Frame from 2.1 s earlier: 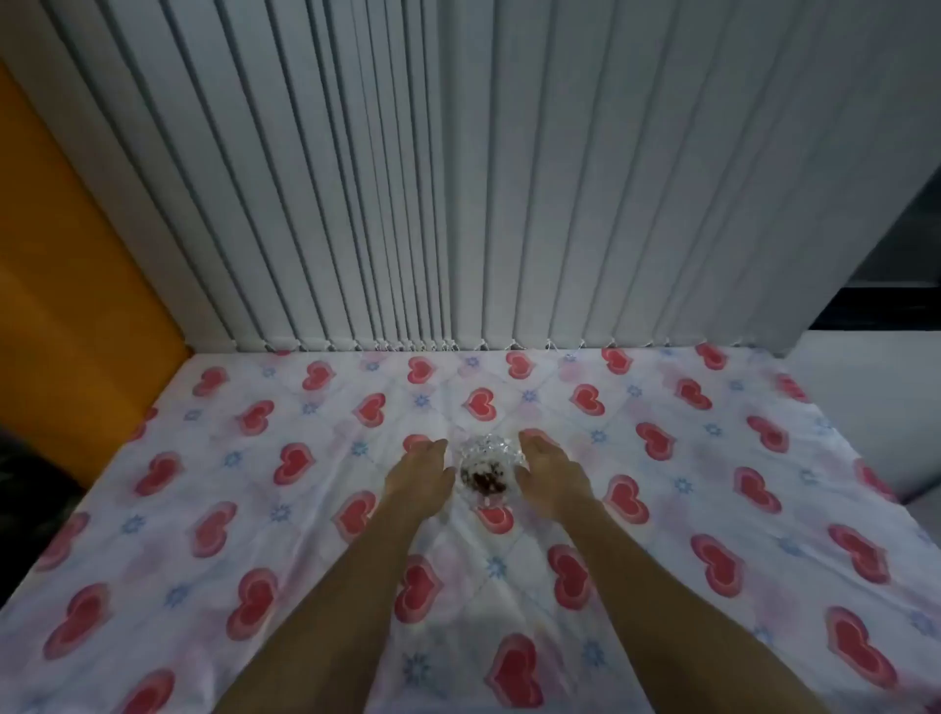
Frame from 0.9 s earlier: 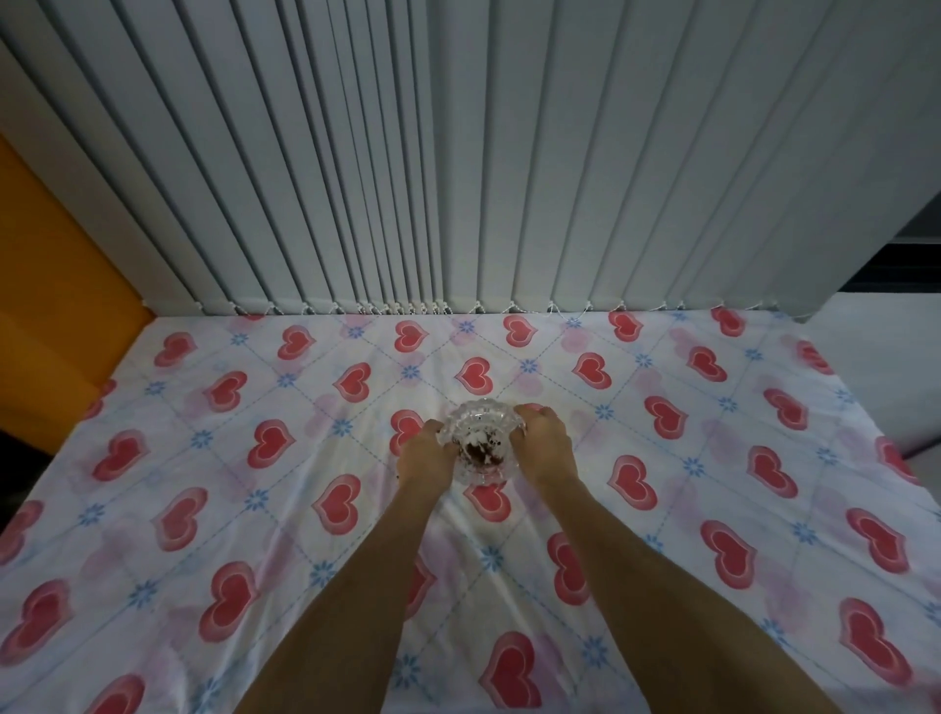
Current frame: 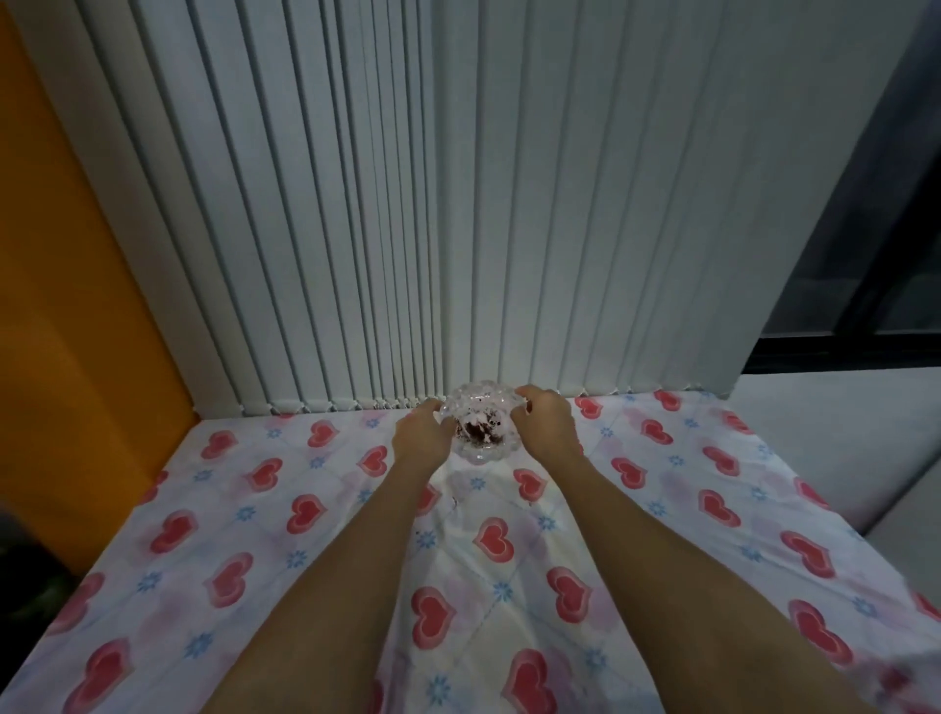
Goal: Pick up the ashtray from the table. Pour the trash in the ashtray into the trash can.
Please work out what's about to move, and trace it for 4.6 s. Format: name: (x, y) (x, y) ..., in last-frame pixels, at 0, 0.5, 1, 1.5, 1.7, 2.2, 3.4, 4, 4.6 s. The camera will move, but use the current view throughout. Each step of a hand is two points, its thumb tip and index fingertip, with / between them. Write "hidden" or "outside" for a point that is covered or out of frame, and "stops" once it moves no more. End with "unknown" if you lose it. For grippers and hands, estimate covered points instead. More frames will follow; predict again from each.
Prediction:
clear glass ashtray: (482, 421) (498, 445) (671, 521) outside outside outside outside outside outside
left hand: (450, 417)/(443, 407) (459, 436)/(456, 428) (636, 495)/(626, 481) outside outside outside outside outside outside
right hand: (520, 407)/(518, 390) (537, 437)/(541, 417) (723, 525)/(729, 507) outside outside outside outside outside outside

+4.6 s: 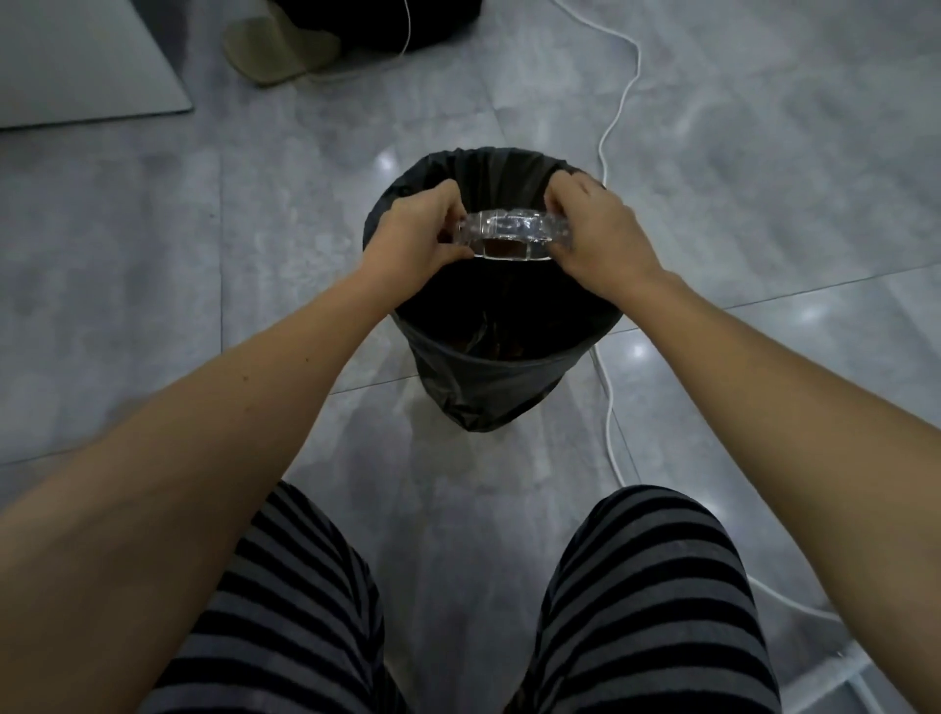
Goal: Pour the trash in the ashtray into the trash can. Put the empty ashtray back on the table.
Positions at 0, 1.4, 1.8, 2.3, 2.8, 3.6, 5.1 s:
clear glass ashtray: (510, 234) (507, 247) (520, 240) (522, 237) (514, 200) hidden hidden
left hand: (468, 251)/(452, 222) (449, 238)/(440, 230) (458, 242)/(452, 224) (473, 231)/(475, 204) (444, 166)/(454, 168) unknown
right hand: (551, 232)/(552, 210) (569, 228)/(553, 218) (584, 234)/(569, 219) (558, 224)/(575, 218) (572, 148)/(562, 145) unknown

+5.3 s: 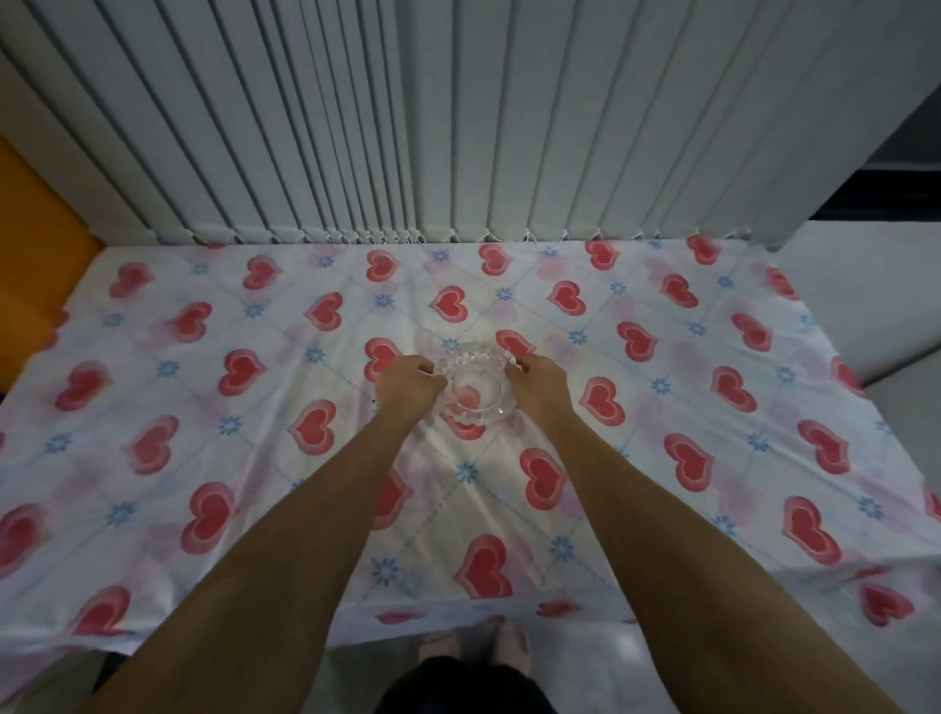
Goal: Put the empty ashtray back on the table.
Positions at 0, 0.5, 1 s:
clear glass ashtray: (476, 383) (463, 362) (464, 360)
left hand: (440, 382)/(446, 385) (429, 358)/(425, 359) (429, 365)/(420, 342)
right hand: (512, 365)/(510, 368) (489, 364)/(491, 353) (481, 369)/(500, 336)

